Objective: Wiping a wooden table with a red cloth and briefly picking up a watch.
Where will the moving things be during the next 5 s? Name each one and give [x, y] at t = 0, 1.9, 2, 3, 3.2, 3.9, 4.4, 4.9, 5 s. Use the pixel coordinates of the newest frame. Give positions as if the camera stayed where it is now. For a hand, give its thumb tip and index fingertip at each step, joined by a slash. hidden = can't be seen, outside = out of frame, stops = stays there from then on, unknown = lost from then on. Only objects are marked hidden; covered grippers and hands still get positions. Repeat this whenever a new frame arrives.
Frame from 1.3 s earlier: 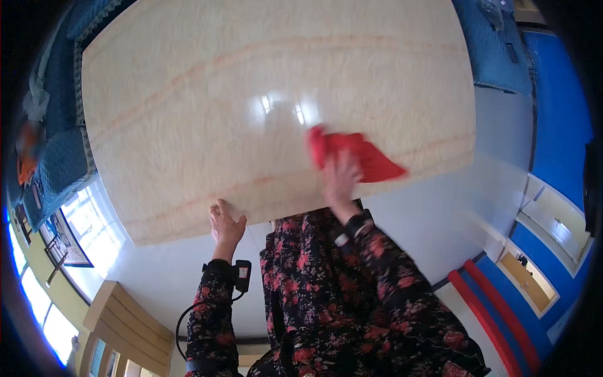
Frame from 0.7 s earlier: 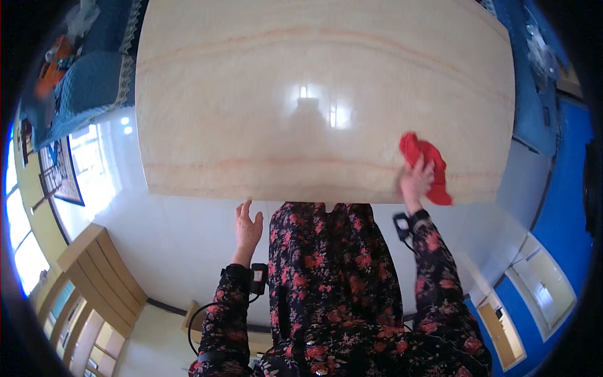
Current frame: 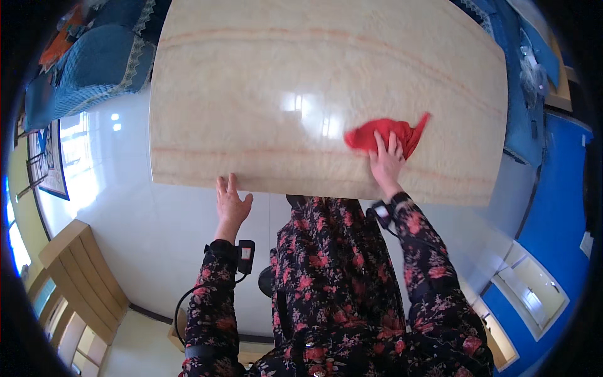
red cloth: [386, 136] [286, 75] [278, 85] [308, 170] [364, 117] [369, 142] [266, 147] [262, 109] [228, 139]
left hand: [248, 197]/[230, 174] [249, 213]/[229, 184] [249, 212]/[230, 184] [218, 192]/[200, 175] [211, 184]/[190, 170] [215, 185]/[197, 168] [217, 190]/[203, 179] [234, 241]/[229, 236] [231, 220]/[226, 214]
right hand: [371, 152]/[377, 132] [272, 92]/[270, 76] [263, 112]/[259, 97] [305, 191]/[297, 181] [343, 127]/[349, 112] [353, 155]/[354, 140] [268, 174]/[258, 164] [242, 130]/[240, 114] [227, 173]/[217, 164]

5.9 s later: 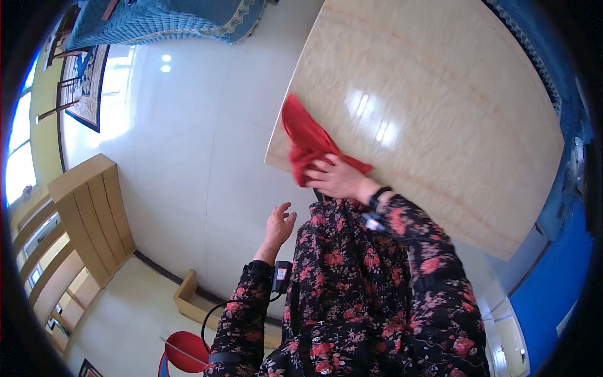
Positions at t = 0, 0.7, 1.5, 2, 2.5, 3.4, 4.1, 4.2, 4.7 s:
red cloth: [312, 147] [315, 135] [367, 172] [396, 141] [408, 104] [387, 149] [434, 102] [431, 94] [428, 90]
left hand: [293, 214]/[288, 204] [313, 203]/[308, 190] [262, 179]/[261, 170] [212, 142]/[213, 134] [215, 85]/[216, 80] [202, 69]/[205, 67] outside outside outside
right hand: [322, 186]/[310, 179] [311, 167]/[302, 155] [346, 179]/[356, 162] [383, 131]/[401, 129] [393, 100]/[411, 95] [395, 141]/[411, 142] [436, 89]/[449, 89] [435, 84]/[447, 83] [429, 83]/[442, 80]

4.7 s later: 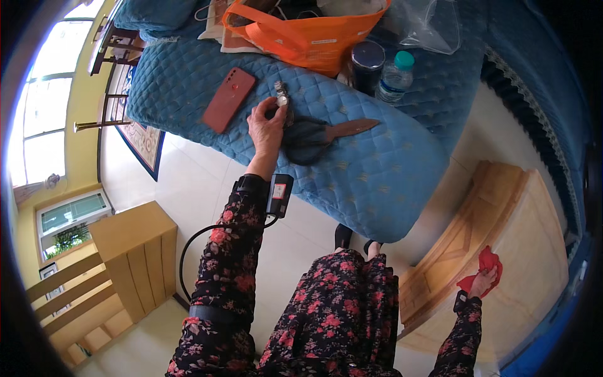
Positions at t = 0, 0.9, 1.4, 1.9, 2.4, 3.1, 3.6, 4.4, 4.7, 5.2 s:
red cloth: [485, 271] [481, 270] [480, 272] [483, 269] [500, 250] [508, 245] [469, 293] [453, 304] stops
left hand: [284, 107]/[274, 100] [292, 112]/[283, 102] [360, 230]/[365, 206] [361, 234]/[366, 202] [359, 229]/[361, 197] [365, 229]/[367, 199] [360, 234]/[371, 210] [299, 129]/[281, 112] [298, 132]/[283, 115] [322, 171]/[316, 150]
right hand: [488, 268]/[497, 264] [484, 269]/[496, 266] [483, 270]/[495, 267] [484, 266]/[495, 261] [497, 248]/[506, 241] [511, 245]/[517, 236] [470, 284]/[469, 283] [458, 298]/[457, 291] [457, 300]/[456, 291] [457, 304]/[456, 296]

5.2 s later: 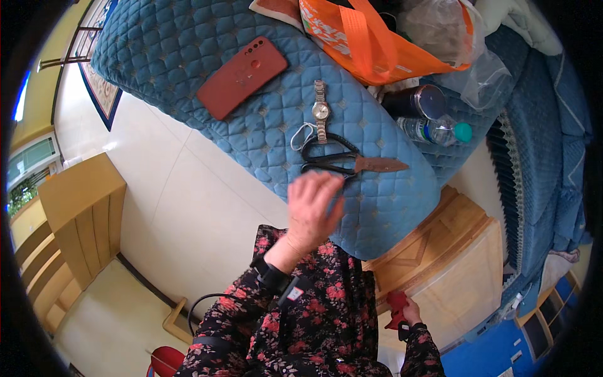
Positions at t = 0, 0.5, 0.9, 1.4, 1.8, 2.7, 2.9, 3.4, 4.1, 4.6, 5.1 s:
red cloth: [397, 307] [390, 306] [393, 309] [392, 307] [392, 308] [393, 307] [393, 307] [388, 306] [409, 290] [474, 249] [394, 301]
silver wristwatch: [320, 111] [320, 107] [346, 149] [360, 177] [362, 177] [358, 176] [357, 175] [349, 155] [317, 144] stops
left hand: [336, 196]/[338, 176] [319, 120]/[305, 113] [350, 162]/[355, 167] [367, 192]/[373, 190] [369, 193]/[376, 189] [366, 192]/[372, 189] [365, 191]/[370, 188] [352, 166]/[356, 166] [322, 185]/[323, 167] [400, 272]/[401, 266] [429, 276]/[430, 271]
right hand: [404, 306]/[403, 299] [394, 304]/[393, 298] [399, 305]/[397, 298] [399, 305]/[397, 296] [397, 304]/[396, 297] [397, 304]/[396, 297] [396, 303]/[395, 296] [392, 302]/[393, 295] [422, 295]/[425, 288] [473, 243]/[481, 242] [387, 303]/[393, 296]

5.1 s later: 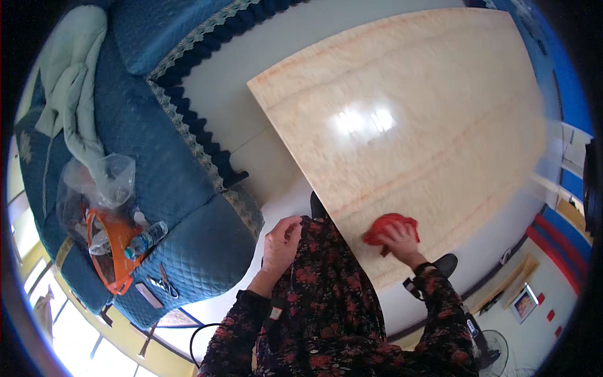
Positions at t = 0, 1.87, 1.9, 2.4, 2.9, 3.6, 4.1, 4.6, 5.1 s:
red cloth: [391, 231] [400, 102] [389, 108] [408, 96] [354, 140] [346, 169] [292, 83] [401, 250] [345, 176]
left hand: [299, 228]/[298, 221] [268, 128]/[259, 103] [267, 130]/[257, 105] [266, 132]/[258, 108] [261, 129]/[255, 105] [263, 131]/[255, 107] [276, 159]/[269, 138] [263, 234]/[263, 224] [318, 124]/[326, 98]
right hand: [387, 241]/[381, 231] [388, 108]/[394, 90] [376, 114]/[383, 95] [393, 98]/[400, 81] [370, 145]/[371, 125] [343, 184]/[333, 166] [290, 96]/[289, 75] [403, 248]/[417, 250] [337, 184]/[344, 168]

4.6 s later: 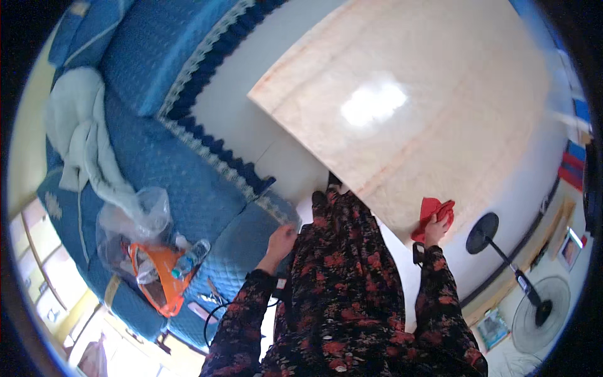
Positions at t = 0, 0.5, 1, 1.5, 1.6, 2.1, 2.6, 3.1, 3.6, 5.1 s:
red cloth: [433, 217] [355, 154] [415, 255] [389, 173] [430, 169] [347, 102] [428, 175] [438, 179] [432, 156] [445, 184]
left hand: [297, 231]/[296, 222] [315, 114]/[315, 90] [276, 55]/[262, 36] [259, 45]/[251, 49] [261, 47]/[253, 50] [275, 49]/[263, 49] [276, 43]/[269, 36] [282, 42]/[276, 35] [301, 40]/[292, 33] [303, 40]/[294, 34]
right hand: [435, 214]/[449, 212] [351, 163]/[352, 147] [418, 248]/[424, 258] [381, 179]/[401, 164] [424, 169]/[443, 164] [333, 108]/[342, 90] [425, 173]/[441, 173] [438, 176]/[453, 177] [432, 148]/[450, 150] [442, 178]/[457, 181]

